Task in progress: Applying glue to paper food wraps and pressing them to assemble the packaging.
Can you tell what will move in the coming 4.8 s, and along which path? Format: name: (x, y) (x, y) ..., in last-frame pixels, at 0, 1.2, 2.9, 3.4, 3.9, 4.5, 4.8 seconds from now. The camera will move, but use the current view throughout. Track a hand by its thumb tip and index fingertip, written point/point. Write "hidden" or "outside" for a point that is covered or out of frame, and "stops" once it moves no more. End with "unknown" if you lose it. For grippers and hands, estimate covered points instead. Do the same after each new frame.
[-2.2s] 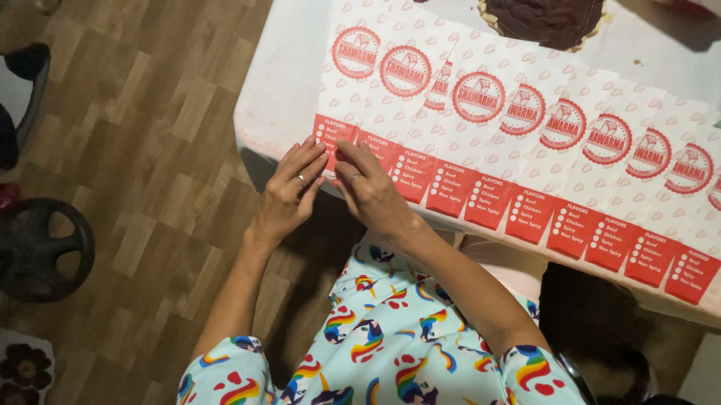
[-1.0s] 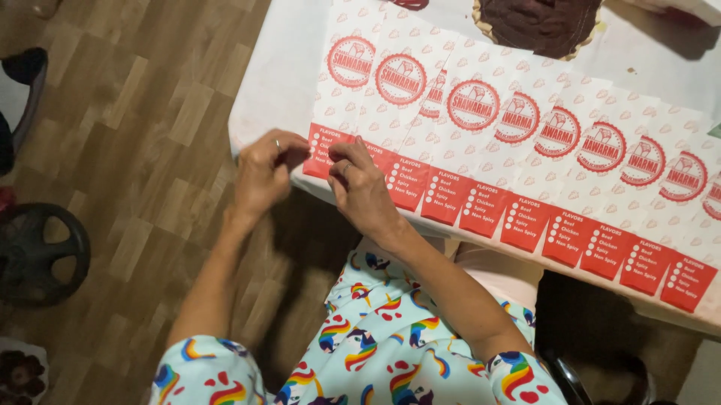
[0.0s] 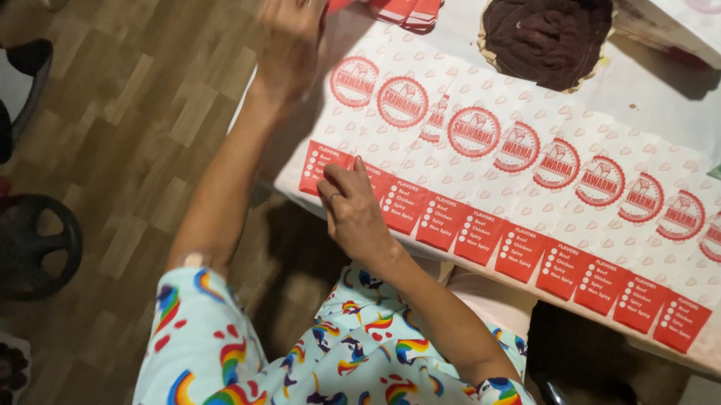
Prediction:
right hand: (320, 193)/(319, 186) (276, 185)/(283, 176) (292, 181)/(291, 174) (303, 190)/(305, 171) (309, 190)/(309, 173) (288, 183)/(286, 163) (281, 191)/(277, 160)

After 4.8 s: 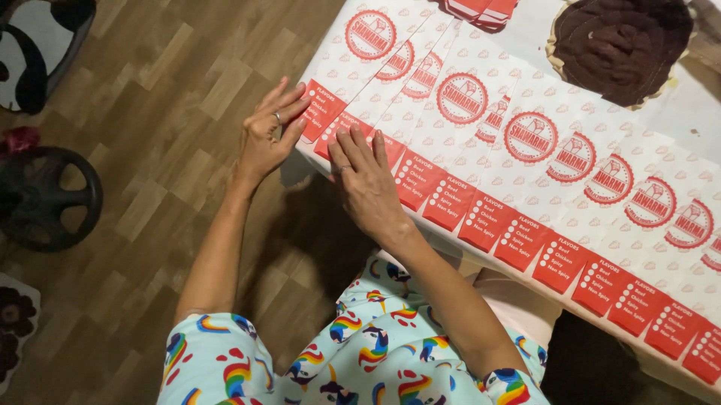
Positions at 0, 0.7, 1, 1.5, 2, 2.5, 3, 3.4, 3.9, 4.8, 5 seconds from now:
red and white shawarma paper wrap: (359, 52) (356, 55) (352, 54) (352, 55) (354, 55) (348, 67) (348, 67) (348, 67) (348, 67) (348, 67) hidden
left hand: (305, 119)/(310, 100) (291, 136)/(300, 122) (290, 137)/(293, 125) (294, 127)/(289, 120) (291, 123)/(290, 114) (277, 126)/(290, 113) (317, 145)/(318, 122) (333, 150)/(339, 127) (348, 153)/(353, 127) (447, 209)/(453, 209) (590, 264)/(598, 253)
right hand: (329, 174)/(330, 143) (294, 144)/(302, 135) (297, 143)/(303, 142) (305, 140)/(308, 141) (306, 142)/(310, 138) (334, 136)/(336, 116) (365, 155)/(366, 138) (356, 181)/(362, 160) (361, 185)/(367, 165) outside outside

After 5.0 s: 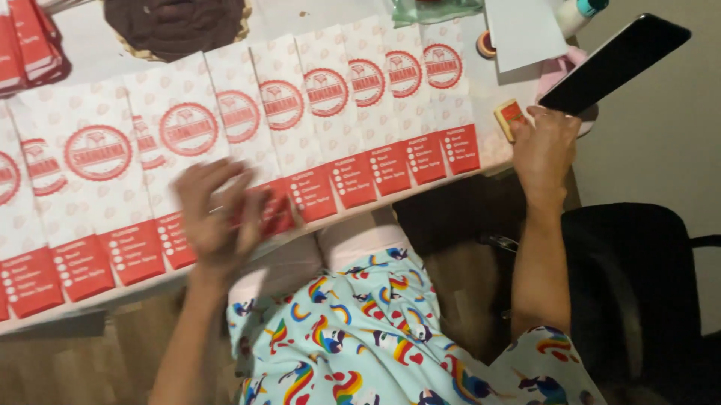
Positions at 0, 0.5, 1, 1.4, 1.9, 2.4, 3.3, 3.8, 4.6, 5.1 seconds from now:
yellow glue bottle with blue nozzle: (511, 119) (534, 125) (501, 157) (510, 153) (514, 157) (502, 157) (512, 155) (486, 157) (477, 160) (446, 164)
left hand: (259, 189)/(254, 177) (447, 150)/(442, 147) (448, 169)/(446, 146) (444, 175)/(446, 146) (455, 171)/(447, 146) (445, 154)/(446, 145) (437, 148)/(443, 149) (410, 171)/(409, 165) (412, 173)/(408, 161) (398, 162)/(408, 163)
right hand: (513, 125)/(529, 113) (517, 130)/(539, 117) (490, 162)/(514, 151) (500, 157)/(521, 148) (506, 161)/(529, 153) (491, 161)/(512, 154) (505, 158)/(525, 156) (484, 162)/(503, 160) (467, 165)/(489, 154) (439, 169)/(459, 155)

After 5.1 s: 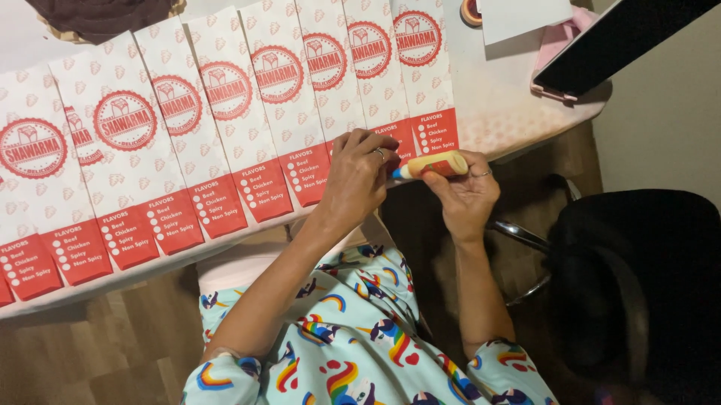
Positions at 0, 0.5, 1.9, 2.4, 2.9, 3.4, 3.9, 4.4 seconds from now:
yellow glue bottle with blue nozzle: (435, 166) (469, 160) (383, 175) (411, 170) (334, 190) (376, 180) (345, 187) (338, 184)
left hand: (385, 162)/(396, 163) (356, 165)/(359, 168) (340, 176)/(349, 179) (305, 188)/(309, 189) (310, 217)/(306, 194) (310, 201)/(306, 192) (292, 196)/(306, 195) (263, 213)/(260, 212)
right hand: (429, 170)/(451, 155) (463, 164)/(486, 157) (377, 181)/(397, 168) (406, 174)/(428, 163) (334, 199)/(348, 179) (369, 187)/(388, 170) (340, 192)/(356, 177) (335, 190)/(353, 173)

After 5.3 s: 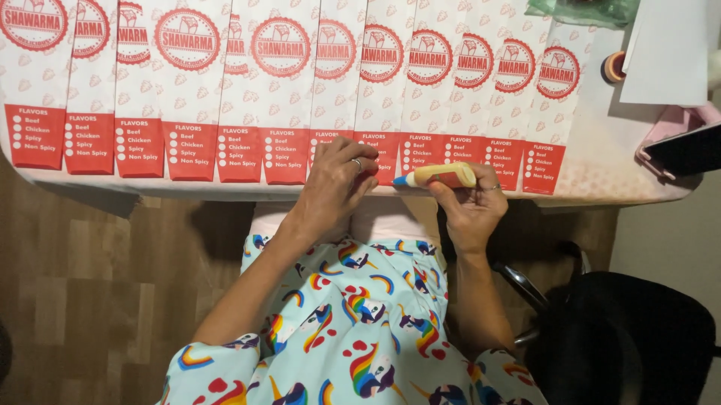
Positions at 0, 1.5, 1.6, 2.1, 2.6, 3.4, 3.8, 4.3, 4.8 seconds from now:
yellow glue bottle with blue nozzle: (442, 175) (346, 171) (356, 171) (367, 174) (393, 173) (288, 174) (327, 172) (309, 174) (335, 161)
left hand: (375, 182)/(375, 172) (323, 196)/(327, 169) (324, 195)/(327, 169) (325, 177)/(329, 170) (306, 165)/(317, 165) (274, 197)/(273, 172) (280, 184)/(275, 171) (263, 178)/(277, 172) (245, 171)/(263, 161)
right hand: (435, 181)/(455, 170) (340, 180)/(355, 164) (350, 180)/(366, 164) (358, 180)/(374, 167) (386, 178)/(406, 166) (277, 185)/(289, 165) (318, 182)/(333, 166) (298, 186)/(313, 168) (330, 169)/(350, 154)

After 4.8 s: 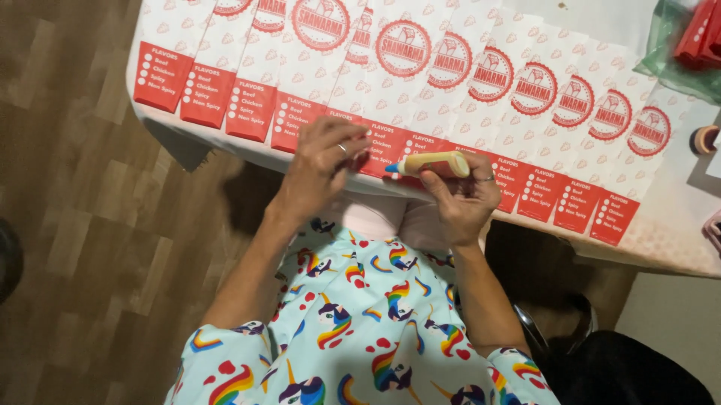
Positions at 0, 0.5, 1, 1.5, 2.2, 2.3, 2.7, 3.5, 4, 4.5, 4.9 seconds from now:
yellow glue bottle with blue nozzle: (435, 164) (364, 154) (381, 155) (350, 151) (347, 140) (331, 137) (290, 128) (295, 134) (319, 133) (258, 118) (256, 115)
left hand: (348, 153)/(370, 148) (321, 175)/(327, 153) (329, 164)/(328, 151) (316, 152)/(330, 151) (282, 142)/(279, 135) (281, 149)/(277, 136) (276, 163)/(274, 135) (274, 143)/(277, 133) (246, 122)/(256, 118) (232, 140)/(226, 120) (229, 143)/(226, 121)
right hand: (428, 170)/(451, 160) (341, 165)/(358, 146) (366, 165)/(381, 151) (342, 162)/(359, 143) (343, 151)/(362, 135) (326, 149)/(343, 133) (280, 142)/(292, 122) (288, 146)/(299, 127) (306, 143)/(324, 126) (238, 133)/(250, 112) (238, 129)/(249, 110)

